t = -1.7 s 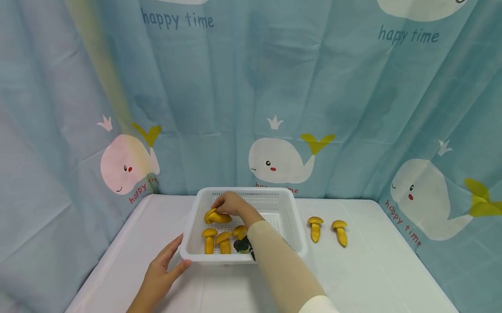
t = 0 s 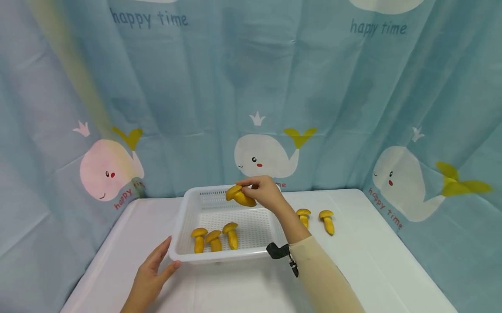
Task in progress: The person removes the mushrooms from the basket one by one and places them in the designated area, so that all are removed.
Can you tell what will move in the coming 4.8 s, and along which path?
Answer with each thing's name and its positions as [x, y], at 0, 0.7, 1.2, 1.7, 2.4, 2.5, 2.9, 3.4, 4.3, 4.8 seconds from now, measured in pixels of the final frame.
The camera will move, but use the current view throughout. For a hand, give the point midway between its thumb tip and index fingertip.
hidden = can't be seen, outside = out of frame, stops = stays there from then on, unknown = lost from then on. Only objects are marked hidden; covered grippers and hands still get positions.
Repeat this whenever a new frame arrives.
yellow mushroom: [240, 197] [273, 201] [301, 206] [326, 208] [345, 210] [347, 210] [349, 211] [349, 218] stops
right hand: [234, 189] [270, 192] [300, 197] [326, 199] [349, 202] [350, 203] [352, 206] [352, 214] [352, 216] [357, 208]

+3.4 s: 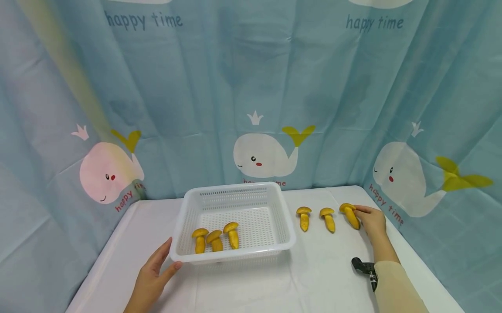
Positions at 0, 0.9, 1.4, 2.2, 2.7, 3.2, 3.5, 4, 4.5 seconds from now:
right hand: [353, 211] [353, 213] [358, 205] [334, 194] [301, 197] [273, 201] [256, 204] [228, 208] [221, 216]

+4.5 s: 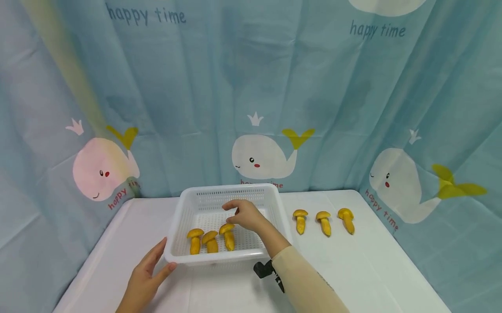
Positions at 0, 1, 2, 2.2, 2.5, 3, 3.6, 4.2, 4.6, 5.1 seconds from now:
yellow mushroom: [228, 236] [228, 237] [226, 226] [226, 225] [229, 223] [235, 228] [255, 237] [279, 235] [290, 234] [301, 232]
right hand: [217, 217] [220, 232] [219, 219] [220, 218] [223, 216] [231, 219] [251, 228] [274, 227] [285, 226] [295, 224]

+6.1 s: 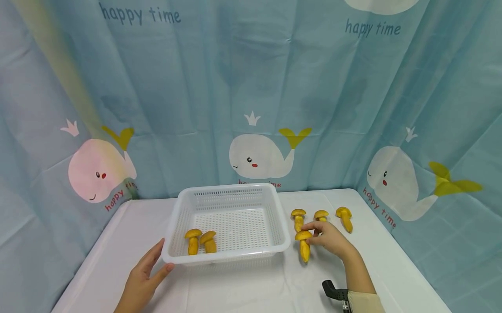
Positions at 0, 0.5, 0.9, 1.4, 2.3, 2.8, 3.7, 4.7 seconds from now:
right hand: [300, 238] [300, 240] [300, 241] [300, 241] [303, 233] [301, 226] [280, 225] [224, 225]

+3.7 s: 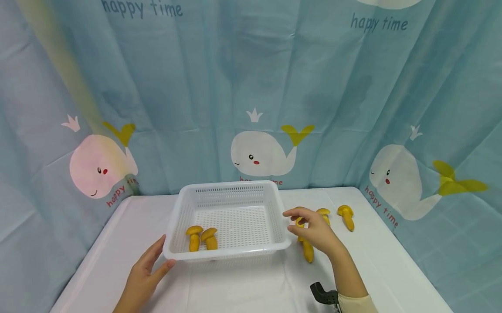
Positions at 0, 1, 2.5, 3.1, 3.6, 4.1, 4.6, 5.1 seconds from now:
right hand: [281, 223] [225, 223] [198, 230] [201, 237] [202, 237] [199, 236] [199, 229] [210, 224]

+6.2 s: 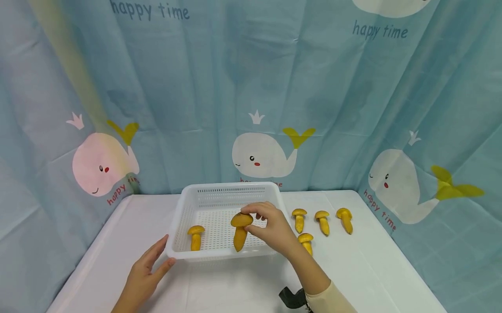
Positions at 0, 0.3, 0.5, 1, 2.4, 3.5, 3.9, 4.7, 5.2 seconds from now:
yellow mushroom: [241, 230] [254, 230] [262, 231] [287, 231] [318, 231] [331, 240] [333, 244] stops
right hand: [237, 222] [251, 222] [259, 222] [285, 223] [314, 223] [328, 232] [329, 237] [329, 241] [329, 241]

